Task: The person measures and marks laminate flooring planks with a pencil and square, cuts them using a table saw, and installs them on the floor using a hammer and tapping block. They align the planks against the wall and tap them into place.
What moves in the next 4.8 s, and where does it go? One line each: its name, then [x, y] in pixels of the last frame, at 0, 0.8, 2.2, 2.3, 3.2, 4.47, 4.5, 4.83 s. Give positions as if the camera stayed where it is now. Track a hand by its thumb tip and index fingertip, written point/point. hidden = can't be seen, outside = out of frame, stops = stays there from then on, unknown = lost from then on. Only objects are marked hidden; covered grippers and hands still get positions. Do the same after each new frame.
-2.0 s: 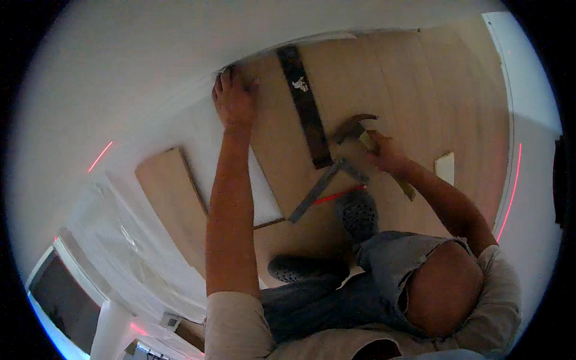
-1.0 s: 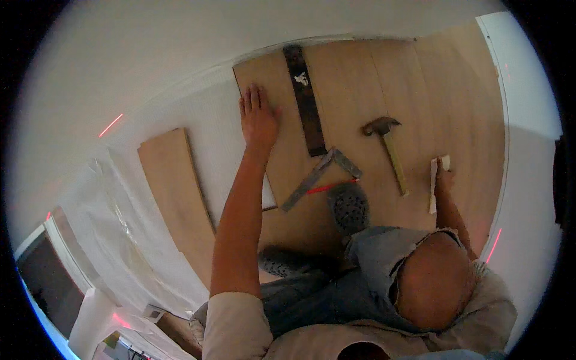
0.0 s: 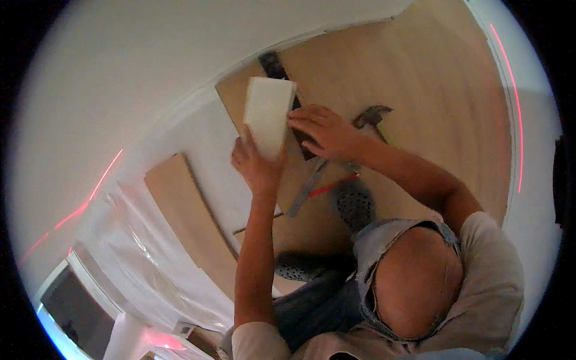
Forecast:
claw hammer with yellow handle: [376, 126] [385, 133] [176, 145] [174, 145] [222, 160] [334, 128] [338, 124] [356, 112]
white tapping block: [268, 115] [211, 121] [216, 128] [216, 128] [218, 122] stops
left hand: [284, 147]/[247, 127] [240, 133]/[213, 131] [182, 147]/[182, 150] [181, 147]/[182, 151] [233, 163]/[230, 165] [293, 146]/[285, 141] [281, 141]/[273, 137] [241, 128]/[205, 124]
right hand: [310, 145]/[297, 123] [392, 146]/[396, 133] [225, 125]/[218, 110] [226, 126]/[219, 111] [245, 93]/[247, 77] [320, 127]/[328, 116] [325, 125]/[333, 113] [345, 116]/[357, 109]

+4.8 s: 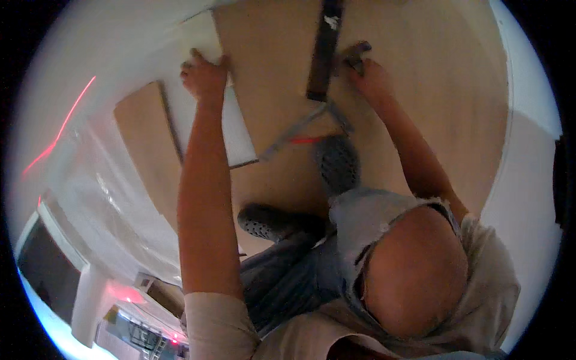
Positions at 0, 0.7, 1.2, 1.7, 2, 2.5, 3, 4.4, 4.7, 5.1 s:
claw hammer with yellow handle: [362, 68] [360, 80] stops
white tapping block: [203, 45] [158, 208] [192, 248] [200, 251] stops
short laminate plank: [151, 148] [151, 148] [151, 148] [151, 155] [144, 135] [137, 139] [179, 121] [201, 110] [196, 98] [198, 97]
metal try square: [302, 124] [279, 140] [280, 127] [283, 126] [275, 134] [289, 125] stops
red pencil: [308, 139] [297, 135] [303, 121] [300, 127] [290, 126] hidden hidden [314, 138] stops
left hand: [229, 60]/[190, 51] [182, 221]/[151, 205] [209, 232]/[189, 244] [171, 196]/[180, 196] [174, 186]/[186, 184] [173, 188]/[176, 183] [175, 199]/[174, 186] [177, 131]/[179, 132] [178, 131]/[181, 131] [172, 115]/[166, 109]
right hand: [348, 70]/[362, 67] [304, 138]/[296, 126] [308, 124]/[310, 116] [304, 129]/[306, 118] [287, 128]/[293, 115] [182, 135]/[189, 135] [220, 135]/[216, 124] [235, 87]/[223, 73] [241, 87]/[228, 76] [240, 90]/[229, 78]

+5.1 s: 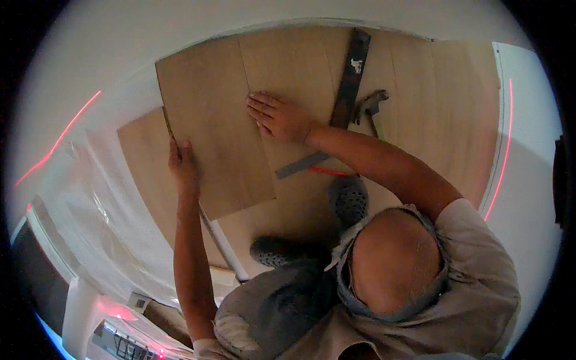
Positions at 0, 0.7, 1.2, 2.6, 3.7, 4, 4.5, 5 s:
claw hammer with yellow handle: [374, 119] [374, 119] [374, 119] [387, 115] [296, 118] [178, 138] [122, 135] [124, 158]
white tapping block: [221, 276] [221, 276] [221, 276] [221, 276] [172, 246] [161, 193] [155, 184] [154, 183]
short laminate plank: [216, 126] [232, 121] [240, 125] stops
long laminate plank: [155, 175] [155, 175] [176, 220] [161, 201] [149, 254] stops
left hand: [188, 143]/[180, 135] [198, 137]/[186, 127] [194, 185]/[175, 178] [141, 201]/[138, 205] [206, 242]/[180, 244] [198, 180]/[168, 175] [195, 173]/[163, 172] [194, 176]/[162, 181]
right hand: [263, 123]/[253, 110] [269, 118]/[258, 106] [285, 110]/[268, 101] [387, 127]/[395, 115] [287, 138]/[287, 120] [197, 147]/[176, 127] [137, 127]/[120, 120] [113, 152]/[110, 147]

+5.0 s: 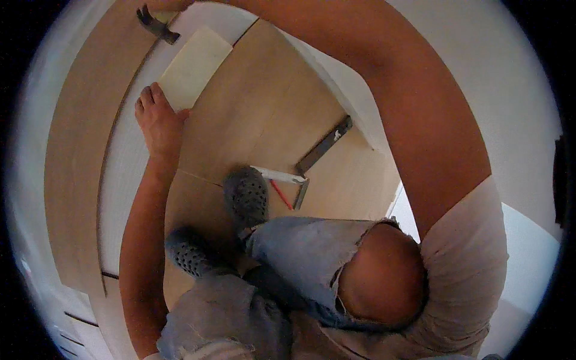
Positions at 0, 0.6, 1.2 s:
claw hammer with yellow handle: [166, 20] [172, 44] [197, 45]
left hand: [185, 110]/[156, 83] [186, 98]/[161, 72] [183, 93]/[162, 58]
right hand: [171, 2]/outside [191, 3]/[182, 1] [243, 39]/[242, 21]

